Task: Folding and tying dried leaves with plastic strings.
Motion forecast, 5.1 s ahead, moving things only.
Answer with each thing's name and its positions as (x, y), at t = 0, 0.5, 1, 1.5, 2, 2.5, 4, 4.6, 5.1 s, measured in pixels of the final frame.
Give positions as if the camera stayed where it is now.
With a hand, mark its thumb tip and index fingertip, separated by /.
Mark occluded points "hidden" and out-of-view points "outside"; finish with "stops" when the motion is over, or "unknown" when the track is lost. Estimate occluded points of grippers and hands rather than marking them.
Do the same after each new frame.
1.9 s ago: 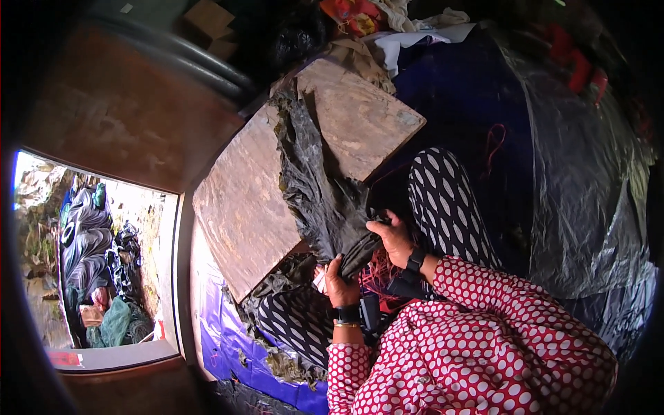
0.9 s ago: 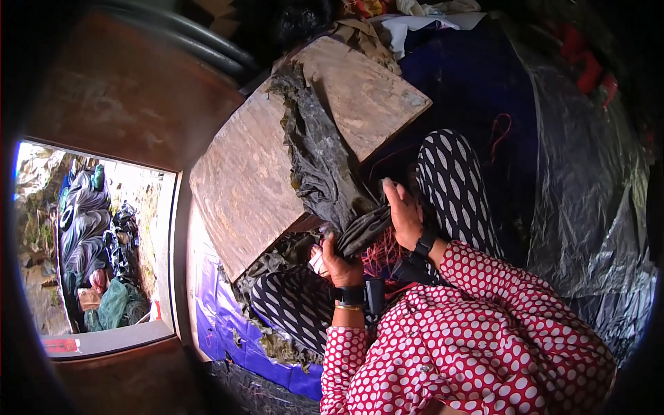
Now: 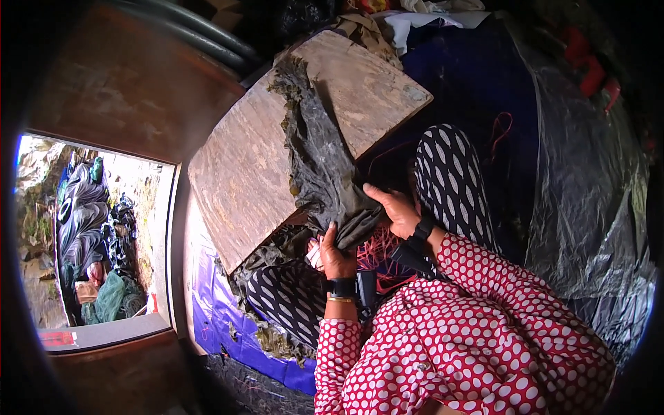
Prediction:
long dark dried kelp leaf: (326, 171) (331, 171) (329, 169) (327, 170) (298, 172) (318, 174) (318, 184) stops
left hand: (332, 225)/(334, 220) (329, 227)/(333, 220) (337, 233)/(339, 229) (328, 218)/(331, 210) (314, 213)/(324, 205) (333, 226)/(336, 222) (316, 228)/(326, 222) (316, 225)/(323, 219) (325, 225)/(330, 218)
right hand: (368, 188)/(364, 189) (374, 184)/(370, 184) (380, 186)/(376, 183) (370, 181)/(356, 188) (349, 162)/(342, 165) (371, 175)/(365, 183) (360, 188)/(349, 203) (359, 191)/(356, 199) (371, 190)/(370, 190)

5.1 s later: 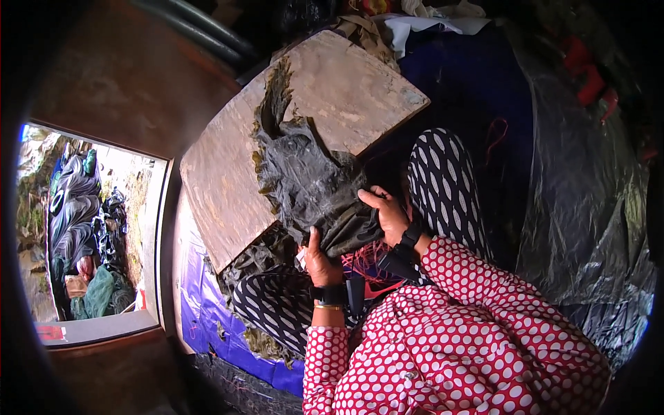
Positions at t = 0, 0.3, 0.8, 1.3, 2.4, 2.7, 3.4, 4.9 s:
long dark dried kelp leaf: (313, 187) (315, 186) (312, 186) (315, 187) (320, 198) (326, 198) (329, 209) (339, 222)
right hand: (362, 193)/(361, 193) (365, 190)/(363, 192) (360, 189)/(358, 193) (366, 191)/(361, 192) (358, 199)/(354, 199) (363, 190)/(358, 193) (355, 194)/(348, 196) (352, 210)/(350, 207)

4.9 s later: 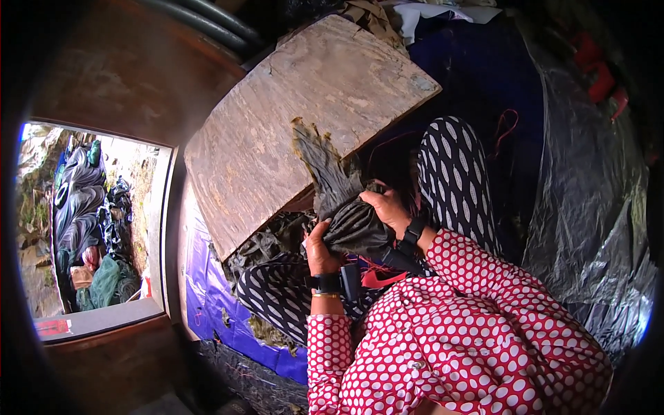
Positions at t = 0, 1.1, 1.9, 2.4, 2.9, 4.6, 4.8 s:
long dark dried kelp leaf: (347, 210) (355, 215) (357, 219) (358, 227) (338, 212) (272, 103) (297, 121)
left hand: (327, 221)/(329, 214) (333, 215)/(335, 211) (334, 213)/(335, 207) (339, 217)/(339, 214) (325, 187)/(325, 183) (201, 184)/(203, 177) (231, 198)/(231, 197)
right hand: (360, 197)/(359, 194) (361, 193)/(359, 192) (360, 188)/(356, 185) (360, 201)/(349, 193) (341, 238)/(332, 209) (351, 42)/(345, 41) (369, 68)/(375, 67)

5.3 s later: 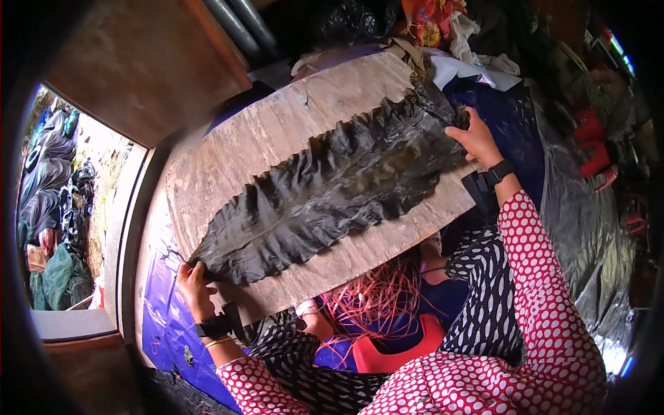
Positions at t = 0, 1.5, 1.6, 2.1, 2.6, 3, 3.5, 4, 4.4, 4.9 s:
long dark dried kelp leaf: (337, 187) (329, 190) (323, 191) (318, 191) (322, 187) (328, 189) (331, 188) (334, 189) (329, 192) (331, 184)
left hand: (198, 261)/(198, 259) (255, 241)/(240, 220) (260, 251)/(241, 223) (264, 249)/(236, 224) (260, 254)/(225, 232) (246, 263)/(218, 242) (232, 250)/(211, 236) (201, 267)/(201, 264) (189, 280)/(183, 274) (265, 250)/(236, 221)
right hand: (448, 126)/(460, 113) (359, 211)/(357, 207) (359, 226)/(361, 221) (284, 230)/(267, 213) (298, 227)/(283, 205) (321, 187)/(313, 159) (333, 184)/(334, 171) (338, 186)/(336, 167) (347, 168)/(342, 151) (354, 144)/(350, 124)

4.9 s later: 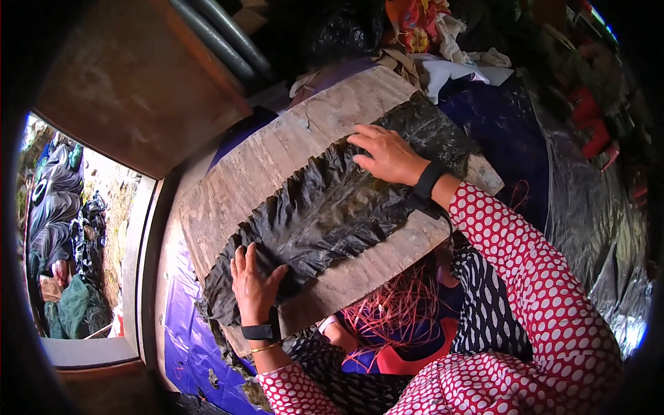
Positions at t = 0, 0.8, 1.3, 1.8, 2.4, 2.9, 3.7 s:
long dark dried kelp leaf: (340, 202) (349, 200) (359, 193) (353, 193) (335, 198) (327, 204) (339, 199)
left hand: (282, 271)/(252, 246) (280, 269)/(249, 242) (318, 266)/(298, 242) (315, 270)/(311, 253) (214, 283)/(192, 279) (207, 308)/(200, 304) (216, 289)/(200, 278)
right hand: (358, 161)/(351, 142) (406, 194)/(395, 179) (438, 175)/(429, 158) (408, 217)/(411, 215) (382, 204)/(381, 188) (347, 159)/(350, 137) (377, 162)/(375, 145)

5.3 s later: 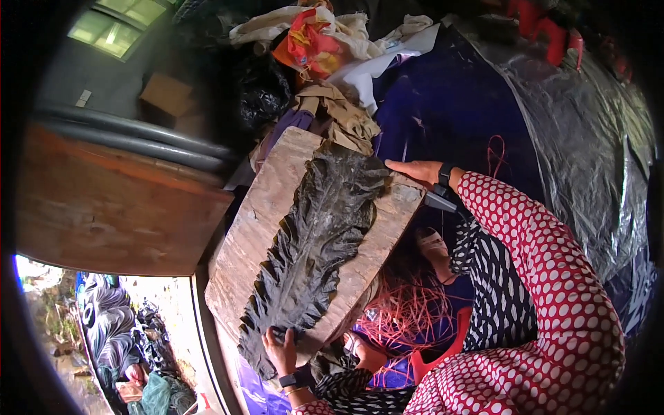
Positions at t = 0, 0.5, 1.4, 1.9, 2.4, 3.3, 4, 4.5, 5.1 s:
long dark dried kelp leaf: (313, 244) (316, 241) (314, 238) (317, 239) (318, 246) (290, 289) (310, 264) (306, 266) (301, 276)
left hand: (290, 332)/(269, 327) (290, 336)/(268, 331) (291, 337)/(268, 334) (292, 339)/(269, 335) (293, 342)/(270, 338) (285, 324)/(267, 317) (278, 309)/(273, 309) (272, 310)/(268, 311) (268, 315)/(266, 314)
right hand: (385, 162)/(386, 181) (379, 161)/(373, 169) (376, 138)/(367, 144) (368, 150)/(363, 160) (370, 155)/(363, 151) (324, 232)/(320, 225) (367, 195)/(375, 191) (330, 178)/(319, 174) (338, 194)/(331, 192)

